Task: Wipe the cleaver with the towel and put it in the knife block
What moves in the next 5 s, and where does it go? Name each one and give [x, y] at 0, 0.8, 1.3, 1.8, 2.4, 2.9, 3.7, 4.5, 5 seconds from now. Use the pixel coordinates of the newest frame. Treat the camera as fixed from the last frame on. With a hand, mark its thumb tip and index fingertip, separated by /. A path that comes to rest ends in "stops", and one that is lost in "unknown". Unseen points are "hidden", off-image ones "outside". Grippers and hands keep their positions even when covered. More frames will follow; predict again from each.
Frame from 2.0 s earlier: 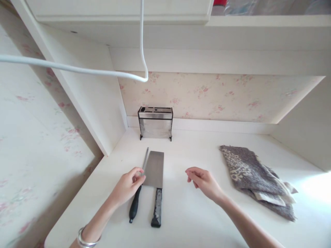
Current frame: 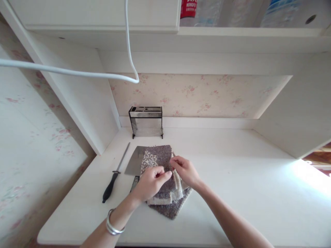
left hand: [170, 171]/[158, 180] [177, 171]/[169, 180] [177, 172]/[169, 180] [177, 172]/[169, 181] [177, 172]/[169, 181] [177, 173]/[169, 182] [178, 173]/[170, 182] [177, 174]/[169, 181] [160, 149]/[158, 150]
right hand: [172, 162]/[169, 164] [177, 173]/[171, 172] [177, 173]/[171, 172] [177, 173]/[171, 172] [176, 172]/[172, 172] [176, 172]/[171, 172] [176, 173]/[172, 173] [175, 172]/[171, 173] [176, 147]/[171, 139]

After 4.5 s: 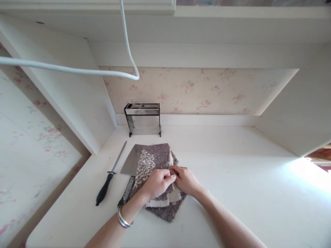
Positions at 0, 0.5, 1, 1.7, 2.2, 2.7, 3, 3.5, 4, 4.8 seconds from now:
metal knife block: [143, 120] [143, 120] [143, 118] [170, 111] [186, 117] [183, 116] [186, 118] stops
cleaver: [130, 167] [130, 167] [130, 167] [130, 167] [130, 167] [130, 167] [130, 167] [133, 168] [134, 165] [180, 143]
brown patterned towel: [159, 180] [159, 179] [159, 179] [159, 179] [159, 179] [159, 179] [159, 179] [163, 164] [182, 160] [198, 163]
left hand: [174, 175]/[167, 183] [156, 149]/[155, 150] [132, 122]/[128, 112] [151, 124]/[156, 105] [168, 128]/[171, 111] [165, 123]/[165, 112] [151, 134]/[148, 133] [135, 185]/[129, 185] [135, 183]/[132, 185] [172, 172]/[173, 157]
right hand: [173, 172]/[169, 173] [174, 146]/[169, 138] [154, 118]/[157, 110] unknown

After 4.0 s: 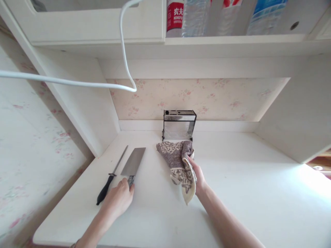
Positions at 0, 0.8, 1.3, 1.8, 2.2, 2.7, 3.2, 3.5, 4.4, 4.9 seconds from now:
cleaver: [133, 167] [174, 147] [172, 149] [179, 149] [188, 146] [181, 171] [187, 166] [170, 144] [182, 145] [187, 144]
brown patterned towel: [178, 164] [192, 166] [190, 167] [192, 168] [182, 166] [199, 159] [226, 154] [226, 153] [180, 168] [191, 162]
left hand: [133, 184]/[131, 186] [168, 174]/[169, 160] [164, 176]/[165, 162] [169, 179]/[172, 166] [172, 185]/[179, 179] [173, 190]/[180, 179] [172, 186]/[177, 177] [160, 168]/[163, 164] [169, 172]/[174, 174] [166, 171]/[167, 179]
right hand: [186, 157]/[176, 160] [202, 161]/[191, 161] [199, 160]/[191, 159] [189, 166]/[187, 162] [179, 165]/[180, 160] [199, 153]/[200, 150] [227, 150]/[225, 147] [239, 154]/[229, 149] [181, 168]/[179, 164] [188, 162]/[189, 157]

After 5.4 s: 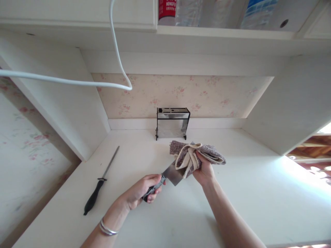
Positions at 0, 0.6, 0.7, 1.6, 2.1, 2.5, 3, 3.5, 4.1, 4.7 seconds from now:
cleaver: [173, 173] [173, 164] [164, 166] [180, 148] [175, 167] [161, 155] [175, 146] [169, 172] [168, 154] [150, 142]
brown patterned towel: [195, 156] [211, 151] [210, 151] [174, 168] [203, 154] [210, 151] [172, 171] [189, 159] [213, 152] [199, 155]
left hand: [161, 175]/[164, 185] [158, 174]/[158, 180] [157, 173]/[158, 175] [166, 190]/[170, 187] [165, 187]/[171, 177] [153, 169]/[156, 167] [158, 172]/[162, 172] [158, 174]/[159, 185] [151, 166]/[154, 175] [142, 162]/[144, 165]
right hand: [195, 152]/[195, 147] [215, 147]/[212, 144] [214, 147]/[211, 144] [170, 164]/[172, 159] [203, 149]/[203, 146] [213, 148]/[211, 144] [174, 170]/[170, 166] [189, 155]/[189, 151] [216, 148]/[214, 144] [208, 155]/[199, 150]

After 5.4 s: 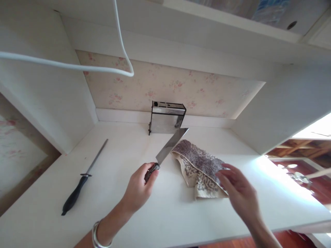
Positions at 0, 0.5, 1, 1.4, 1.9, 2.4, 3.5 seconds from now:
cleaver: [169, 149] [152, 149] [156, 154] [168, 155] [177, 159] [181, 160] [174, 167]
brown patterned towel: [202, 169] [202, 169] [202, 169] [210, 166] [210, 168] [209, 171] [160, 170]
black-handled sharpening steel: [85, 175] [85, 175] [85, 175] [85, 175] [85, 175] [85, 175] [101, 166]
left hand: [157, 172]/[157, 167] [150, 171]/[150, 166] [152, 170]/[151, 169] [158, 169]/[158, 169] [173, 175]/[170, 171] [182, 185]/[183, 179] [101, 171]/[106, 177]
right hand: [220, 176]/[222, 166] [152, 188]/[145, 170] [181, 176]/[187, 155] [208, 168]/[203, 156] unknown

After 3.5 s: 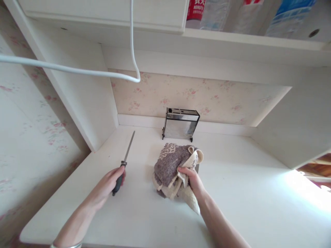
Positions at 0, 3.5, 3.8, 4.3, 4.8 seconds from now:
brown patterned towel: [176, 171] [145, 167] [150, 170] [145, 164] [133, 159]
black-handled sharpening steel: [124, 163] [158, 168] [159, 176] [167, 190] [190, 170]
left hand: [125, 167]/[127, 173] [142, 158]/[151, 162] [147, 158]/[153, 161] [139, 151]/[147, 153] [125, 150]/[137, 148]
right hand: [179, 168]/[175, 163] [162, 175]/[159, 173] [157, 181]/[156, 183] [175, 199]/[169, 198] [194, 183]/[191, 172]

